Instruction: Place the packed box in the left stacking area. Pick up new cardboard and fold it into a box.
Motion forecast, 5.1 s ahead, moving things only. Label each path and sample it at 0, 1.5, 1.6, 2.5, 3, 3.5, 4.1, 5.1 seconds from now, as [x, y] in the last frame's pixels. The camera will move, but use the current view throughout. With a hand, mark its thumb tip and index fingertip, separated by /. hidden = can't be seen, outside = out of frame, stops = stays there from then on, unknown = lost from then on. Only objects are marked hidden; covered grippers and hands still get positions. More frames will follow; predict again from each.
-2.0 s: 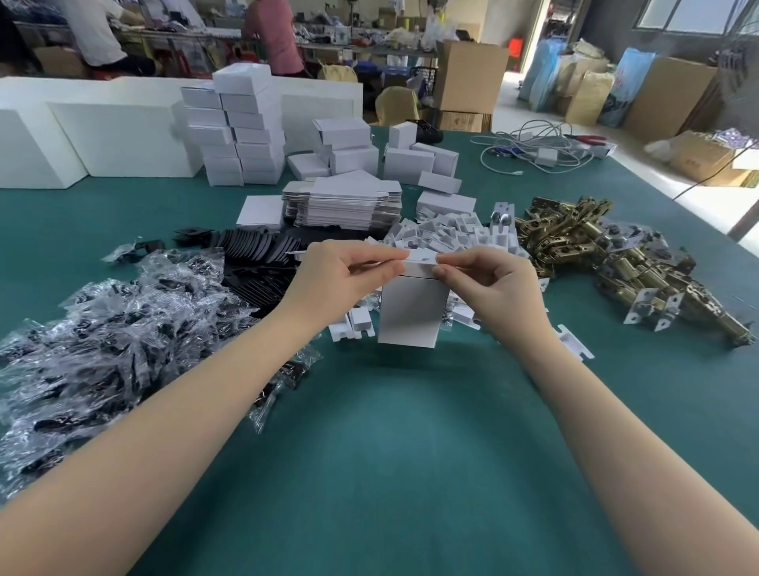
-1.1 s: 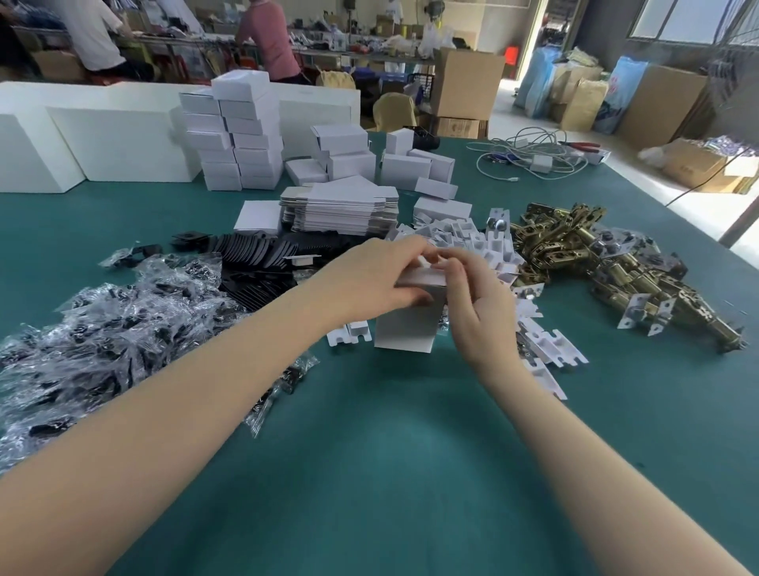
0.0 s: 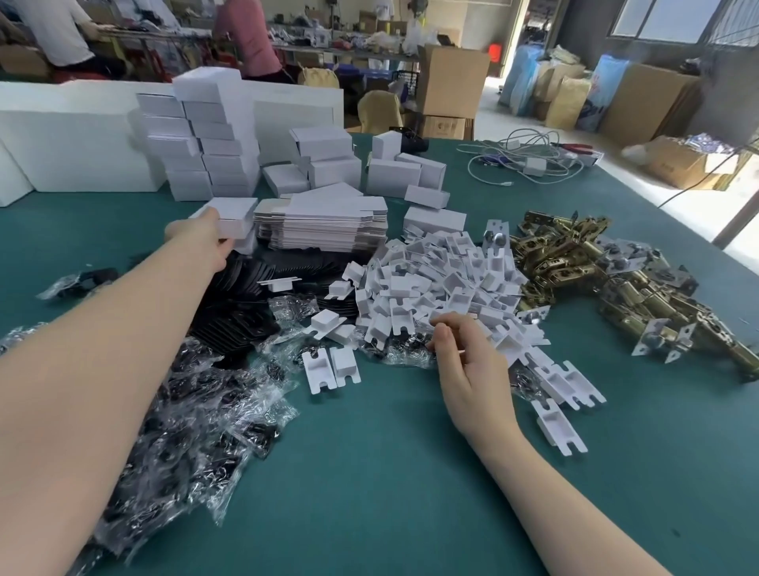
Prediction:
white cardboard box (packed): [228, 217] [220, 233] stops
white cardboard box (folded from flat blank): hidden [411, 313] [408, 309] [376, 311] [383, 296] [386, 292] [397, 298] [410, 311]
left hand: [221, 210]/[201, 218] [377, 328]/[396, 299] [375, 349]/[370, 290] [381, 356]/[380, 315] [384, 368]/[388, 315] [376, 338]/[356, 304] [382, 352]/[385, 297] [436, 384]/[418, 321]
right hand: [442, 327]/[429, 327] [453, 331]/[446, 342] [451, 336]/[441, 340] [400, 364]/[426, 311] [420, 354]/[436, 311] [410, 354]/[413, 326] [414, 355]/[436, 306] [444, 359]/[420, 317]

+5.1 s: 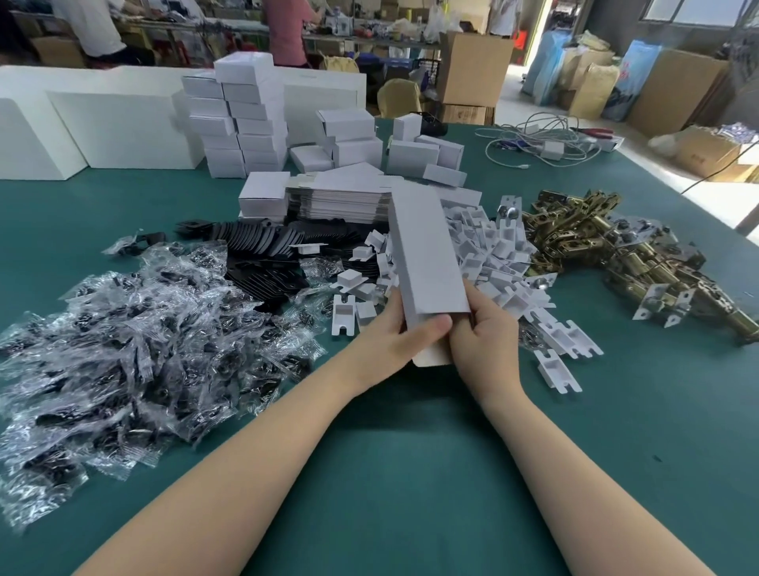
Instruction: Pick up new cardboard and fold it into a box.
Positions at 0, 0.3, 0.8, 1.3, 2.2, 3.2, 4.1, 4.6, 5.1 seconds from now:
white cardboard box (folded from flat blank): [427, 264] [406, 281] [407, 283] [420, 303] [432, 304] [413, 270] [427, 283] [431, 280] [416, 281]
left hand: [448, 320]/[434, 273] [412, 267]/[427, 277] [407, 285]/[414, 278] [404, 278]/[417, 290] [398, 279]/[399, 303] [404, 291]/[383, 254] [404, 319]/[413, 281] [419, 307]/[425, 274] [402, 293]/[398, 277]
right hand: [456, 309]/[436, 272] [446, 315]/[422, 275] [441, 283]/[414, 294] [452, 277]/[446, 313] [476, 277]/[473, 316] [446, 306]/[453, 271] [452, 306]/[448, 284] [448, 304]/[458, 281] [457, 301]/[456, 288]

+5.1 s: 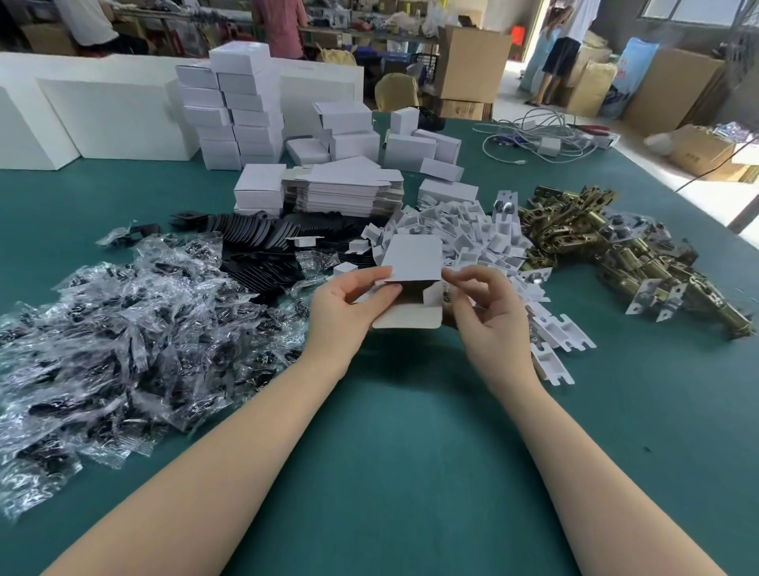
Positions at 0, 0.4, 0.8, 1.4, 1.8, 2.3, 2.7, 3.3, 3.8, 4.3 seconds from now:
white cardboard box (folded from flat blank): [412, 273] [421, 268] [421, 268] [422, 274] [414, 261] [405, 307] [403, 306] [395, 301] [390, 297] [390, 294]
left hand: [397, 286]/[394, 270] [404, 283]/[412, 269] [411, 278]/[418, 273] [410, 282]/[413, 281] [429, 299]/[410, 284] [428, 338]/[420, 256] [430, 336]/[415, 260] [417, 337]/[405, 253] [416, 333]/[400, 248] [420, 328]/[396, 244]
right hand: [451, 294]/[451, 281] [434, 301]/[437, 295] [444, 279]/[448, 277] [446, 284]/[458, 283] [449, 276]/[468, 271] [437, 284]/[444, 245] [448, 277]/[450, 248] [426, 299]/[432, 249] [427, 296]/[427, 253] [436, 285]/[429, 257]

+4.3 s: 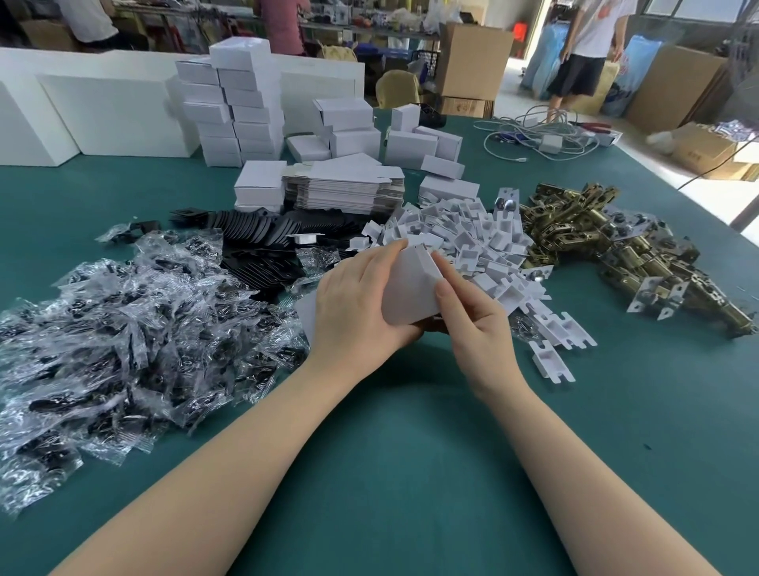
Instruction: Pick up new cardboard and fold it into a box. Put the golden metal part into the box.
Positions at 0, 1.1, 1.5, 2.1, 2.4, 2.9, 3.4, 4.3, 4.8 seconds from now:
white cardboard box (folded from flat blank): [391, 291] [388, 289] [387, 286] [464, 276] [468, 295] [433, 301] [434, 298] [433, 301] [424, 281]
left hand: [421, 326]/[397, 241] [420, 317]/[390, 238] [424, 304]/[383, 231] [361, 244]/[353, 208] [446, 319]/[443, 268] [433, 334]/[431, 292] [435, 331]/[431, 289] [435, 331]/[430, 292] [413, 303]/[415, 263]
right hand: [437, 282]/[430, 254] [421, 294]/[427, 250] [419, 298]/[426, 258] [526, 270]/[523, 250] [452, 311]/[460, 308] [600, 270]/[597, 270] [632, 282]/[623, 287] [564, 263]/[574, 240] [590, 247]/[596, 243]

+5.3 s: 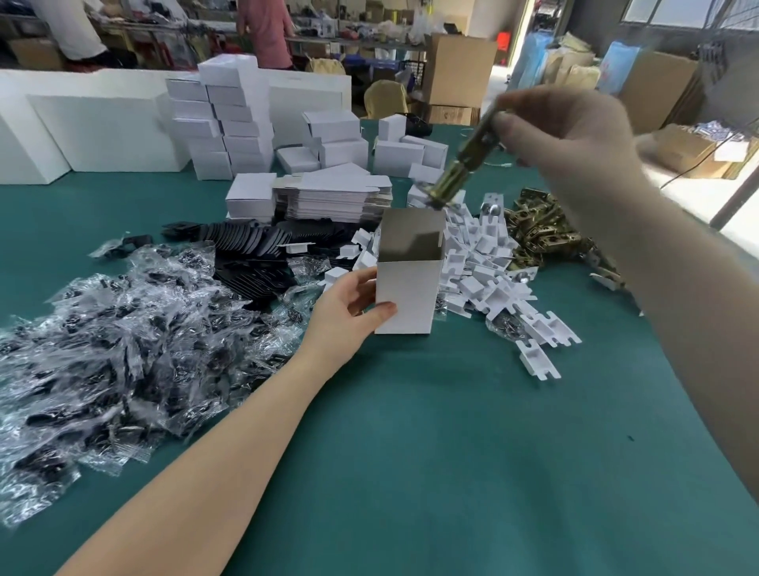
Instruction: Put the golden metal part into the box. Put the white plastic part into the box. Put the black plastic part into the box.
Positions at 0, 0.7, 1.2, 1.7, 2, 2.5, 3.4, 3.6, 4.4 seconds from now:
white plastic part: hidden hidden [498, 298] [490, 257] [429, 230] hidden hidden hidden hidden
black plastic plate: hidden hidden hidden hidden hidden hidden hidden [263, 230] [321, 242]
left hand: [392, 308]/[384, 274] [391, 309]/[387, 274] [392, 309]/[383, 272] [394, 310]/[384, 272] [397, 313]/[384, 278] [389, 318]/[385, 276] [272, 262]/[270, 252] [257, 218]/[255, 223] [330, 235]/[331, 230]
right hand: [494, 133]/[489, 119] [463, 197]/[461, 217] [473, 305]/[488, 286] [506, 251]/[505, 234] [443, 209]/[432, 195] [405, 283]/[449, 236] [401, 301]/[416, 277] stops

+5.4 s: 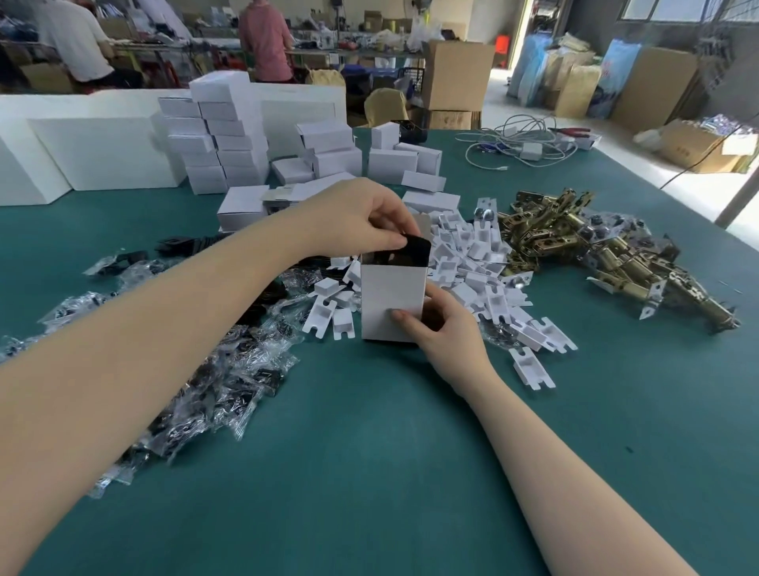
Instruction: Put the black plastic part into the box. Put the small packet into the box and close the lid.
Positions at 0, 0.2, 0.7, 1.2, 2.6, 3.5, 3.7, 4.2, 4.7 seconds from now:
small clear packet of screws: hidden hidden hidden hidden hidden [223, 323] [244, 289] [403, 255] [408, 262]
left hand: [406, 241]/[422, 237] [402, 236]/[422, 230] [396, 246]/[409, 252] [369, 210]/[384, 201] [230, 304]/[222, 308] [221, 307]/[223, 310] [257, 283]/[236, 285] [393, 241]/[401, 245] [405, 250]/[407, 258]

